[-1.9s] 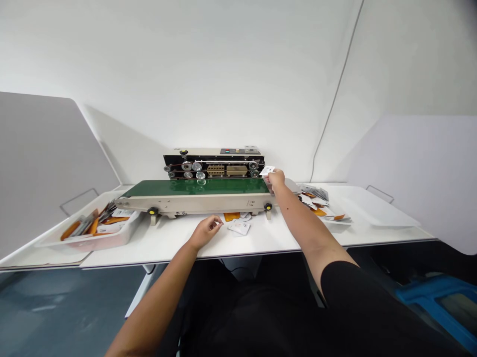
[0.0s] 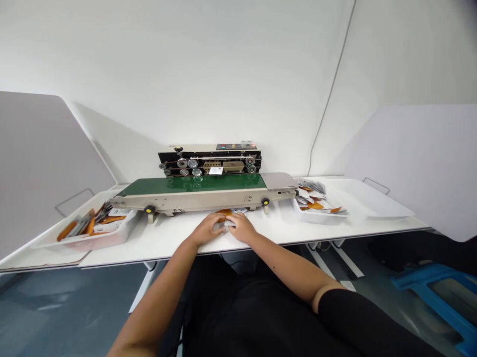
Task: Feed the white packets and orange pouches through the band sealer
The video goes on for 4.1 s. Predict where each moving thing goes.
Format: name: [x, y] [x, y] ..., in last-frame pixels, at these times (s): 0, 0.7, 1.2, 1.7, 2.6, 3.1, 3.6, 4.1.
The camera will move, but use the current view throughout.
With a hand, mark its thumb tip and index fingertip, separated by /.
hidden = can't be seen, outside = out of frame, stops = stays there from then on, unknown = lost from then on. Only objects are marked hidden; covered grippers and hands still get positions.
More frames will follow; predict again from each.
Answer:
white packet: [226, 224] [226, 217] [226, 216] [225, 217] [263, 164] [245, 169] [219, 171] [219, 171]
left hand: [226, 230]/[228, 219] [218, 219]/[219, 219] [216, 218]/[217, 219] [218, 220]/[221, 219] [216, 222]/[218, 220] [217, 221]/[218, 222] [219, 222]/[218, 225] [221, 222]/[220, 227]
right hand: [230, 227]/[224, 218] [236, 214]/[231, 213] [236, 215]/[234, 215] [228, 218]/[227, 212] [265, 168]/[267, 163] [249, 170]/[252, 168] [230, 210]/[226, 206] [231, 235]/[228, 218]

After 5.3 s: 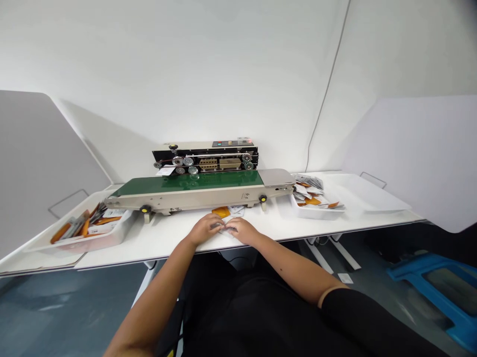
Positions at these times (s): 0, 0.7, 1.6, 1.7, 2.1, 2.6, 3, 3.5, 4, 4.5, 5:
white packet: [224, 226] [225, 224] [238, 204] [244, 191] [259, 166] [241, 166] [219, 171] stops
left hand: [224, 227]/[225, 226] [222, 224]/[225, 223] [222, 225]/[222, 223] [222, 226]/[222, 223] [222, 226]/[222, 226] [223, 225]/[223, 222] [223, 224]/[225, 215] [217, 217]/[219, 216] [221, 222]/[220, 206] [216, 218]/[216, 214] [216, 218]/[214, 217]
right hand: [228, 232]/[223, 228] [227, 230]/[224, 224] [240, 204]/[240, 203] [248, 193]/[247, 193] [264, 170]/[263, 167] [250, 164]/[252, 164] [224, 222]/[218, 213] [228, 217]/[225, 218] [230, 214]/[228, 215] [229, 217]/[228, 216] [227, 220]/[226, 218]

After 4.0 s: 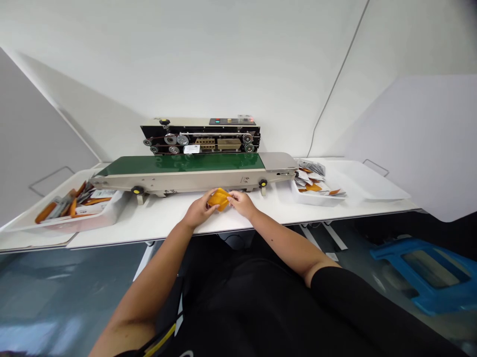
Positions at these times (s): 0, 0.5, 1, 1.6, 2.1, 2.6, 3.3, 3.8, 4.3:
orange pouch: [219, 198] [220, 203] [221, 202] [261, 146] [242, 148] stops
white packet: hidden hidden hidden [235, 196] [235, 196] [227, 203] [221, 207] [217, 201] [216, 202]
left hand: [218, 206]/[217, 190] [213, 202]/[213, 197] [212, 201]/[210, 200] [215, 203]/[214, 201] [215, 203]/[214, 202] [217, 204]/[216, 206] [222, 211]/[225, 200] [219, 205]/[220, 197] [217, 204]/[220, 199]
right hand: [227, 198]/[225, 199] [226, 201]/[225, 200] [224, 204]/[223, 202] [264, 146]/[266, 148] [250, 153]/[248, 150] [222, 206]/[226, 191] [225, 206]/[218, 207] [230, 203]/[216, 203] [225, 205]/[216, 202]

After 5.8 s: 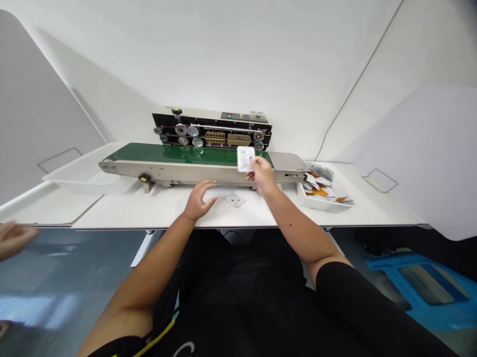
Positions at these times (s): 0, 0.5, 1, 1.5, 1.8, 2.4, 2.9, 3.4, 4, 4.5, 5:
white packet: [246, 159] [264, 143] [234, 143] [234, 143] [234, 143] [234, 143] [234, 143] [234, 143] hidden hidden hidden
white packet: [235, 199] [235, 199] [228, 200] [227, 201] [229, 198] [228, 194] [250, 168] [260, 142] [261, 142] [250, 139] [268, 142]
left hand: [217, 197]/[217, 186] [218, 197]/[218, 191] [223, 199]/[223, 194] [226, 203]/[227, 201] [223, 198]/[221, 197] [220, 197]/[216, 196] [228, 209]/[229, 201] [227, 209]/[228, 201] [227, 209]/[228, 205] stops
right hand: [249, 158]/[248, 161] [266, 147]/[267, 146] [225, 209]/[225, 195] [230, 202]/[224, 201] [236, 196]/[231, 193] [231, 201]/[231, 191] [249, 170]/[247, 167] [259, 149]/[259, 144] [261, 147]/[261, 143] [249, 146]/[247, 143] [268, 146]/[269, 141]

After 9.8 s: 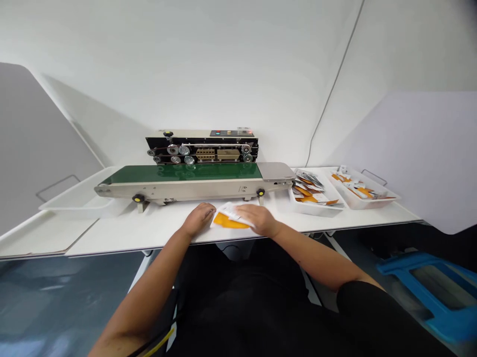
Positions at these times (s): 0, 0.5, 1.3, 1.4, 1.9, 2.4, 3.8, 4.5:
white packet: hidden hidden [223, 218] [221, 218] [225, 221] [232, 191] [247, 159] [222, 159]
left hand: [215, 212]/[218, 213] [223, 222]/[226, 210] [220, 223]/[223, 215] [218, 222]/[221, 221] stops
right hand: [245, 221]/[232, 215] [226, 230]/[225, 208] [232, 218]/[223, 217] [230, 216]/[223, 214] [229, 220]/[226, 214] [238, 192]/[235, 188] [247, 162]/[250, 159] [214, 234]/[210, 214]

